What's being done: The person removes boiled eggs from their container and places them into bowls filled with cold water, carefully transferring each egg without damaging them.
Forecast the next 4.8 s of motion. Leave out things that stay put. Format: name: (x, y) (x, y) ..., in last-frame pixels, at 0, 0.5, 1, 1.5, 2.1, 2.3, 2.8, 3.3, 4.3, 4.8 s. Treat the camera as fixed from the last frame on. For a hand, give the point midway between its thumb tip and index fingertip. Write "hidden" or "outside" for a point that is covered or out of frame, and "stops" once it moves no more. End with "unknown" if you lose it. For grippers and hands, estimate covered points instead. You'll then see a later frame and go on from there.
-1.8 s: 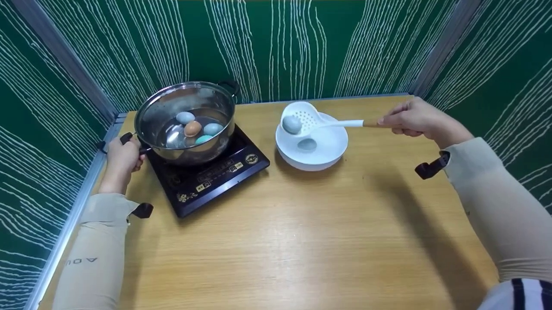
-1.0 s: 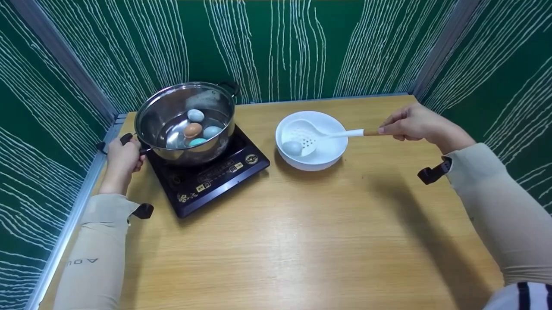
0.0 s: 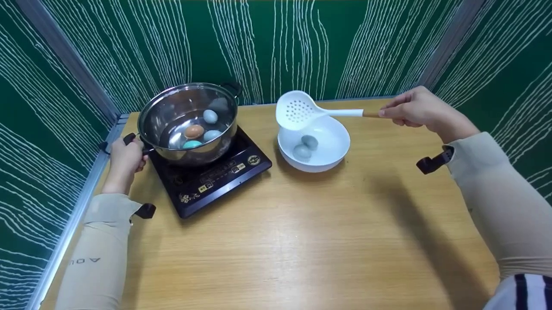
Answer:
white slotted spoon with wooden handle: (326, 113) (314, 98) (297, 86) (279, 78) (255, 82) (249, 84) (237, 90) (229, 95) (220, 110) (211, 127)
brown egg: (194, 132) (194, 132) (194, 132) (194, 132) (194, 132) (194, 132) (194, 132) (194, 132) (194, 132) (182, 142)
right hand: (388, 112) (378, 98) (362, 84) (343, 76) (315, 75) (307, 77) (288, 84) (277, 93) (258, 107) (252, 115)

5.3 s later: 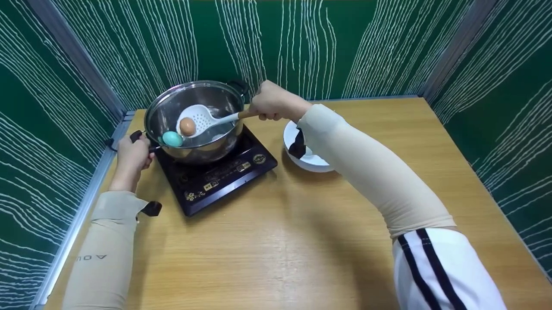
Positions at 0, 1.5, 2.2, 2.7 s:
white slotted spoon with wooden handle: (218, 121) (251, 102) (268, 96) (283, 89)
brown egg: (187, 127) (219, 102) (234, 94) (253, 85)
right hand: (263, 111) (306, 96) (327, 91) (346, 86)

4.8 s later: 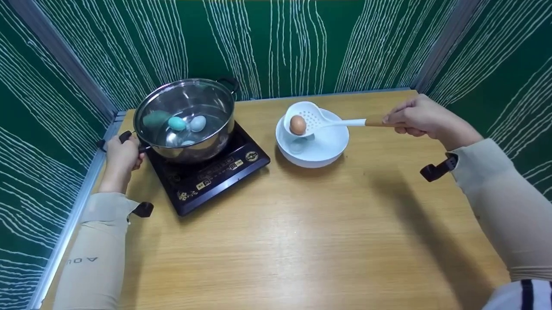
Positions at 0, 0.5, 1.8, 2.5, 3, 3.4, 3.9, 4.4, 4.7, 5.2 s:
white slotted spoon with wooden handle: (331, 123) (329, 128) (319, 90) (290, 75) (268, 75) (255, 81) (243, 87) (232, 98) (227, 100) (221, 100)
brown egg: (298, 125) (294, 136) (304, 151) stops
right hand: (393, 119) (389, 121) (387, 87) (357, 73) (332, 73) (316, 78) (301, 83) (284, 89) (277, 90) (267, 92)

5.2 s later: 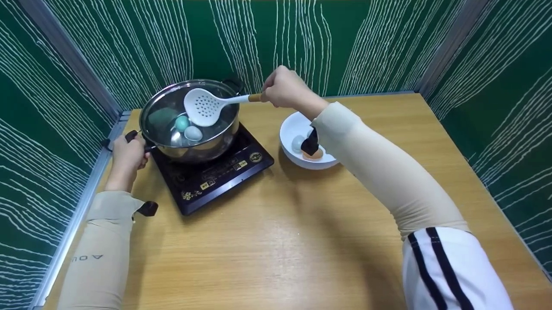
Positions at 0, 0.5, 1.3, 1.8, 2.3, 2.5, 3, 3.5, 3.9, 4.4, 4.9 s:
white slotted spoon with wooden handle: (227, 102) (223, 112) (208, 132) (209, 126) (216, 114) (224, 111) (244, 101) (260, 98) (275, 97) (296, 98) (311, 104)
pale blue-grey egg: (193, 133) (193, 133) (176, 144) (175, 133) (183, 117) (192, 112) (213, 102) (230, 97) (244, 95) (265, 96) (280, 102)
right hand: (272, 94) (266, 102) (256, 114) (259, 114) (268, 106) (277, 103) (300, 94) (319, 91) (338, 93) (359, 96) (375, 102)

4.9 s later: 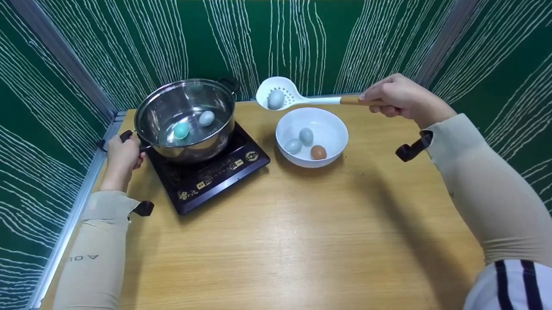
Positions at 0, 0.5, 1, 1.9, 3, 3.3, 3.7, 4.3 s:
white slotted spoon with wooden handle: (306, 101) (317, 113) (331, 125) (342, 136) (339, 118) (336, 112) (326, 98) (300, 84)
pale blue-grey egg: (275, 99) (287, 113) (301, 124) (307, 147) (314, 149) stops
right hand: (370, 99) (383, 111) (395, 123) (406, 129) (403, 116) (401, 112) (394, 102) (369, 86)

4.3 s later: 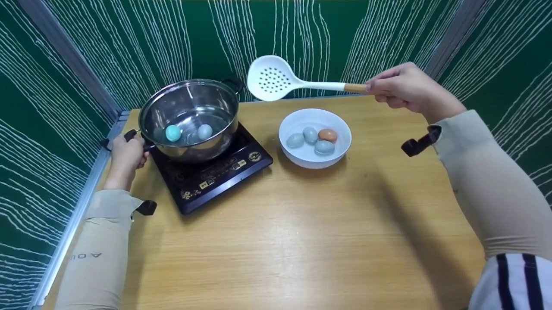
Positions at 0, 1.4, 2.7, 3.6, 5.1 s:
white slotted spoon with wooden handle: (304, 84) (236, 103) (217, 110) (201, 128) (222, 110)
turquoise egg: (172, 133) (172, 133) (172, 133) (168, 139) (192, 108)
right hand: (374, 87) (299, 94) (261, 107) (243, 120) (279, 103)

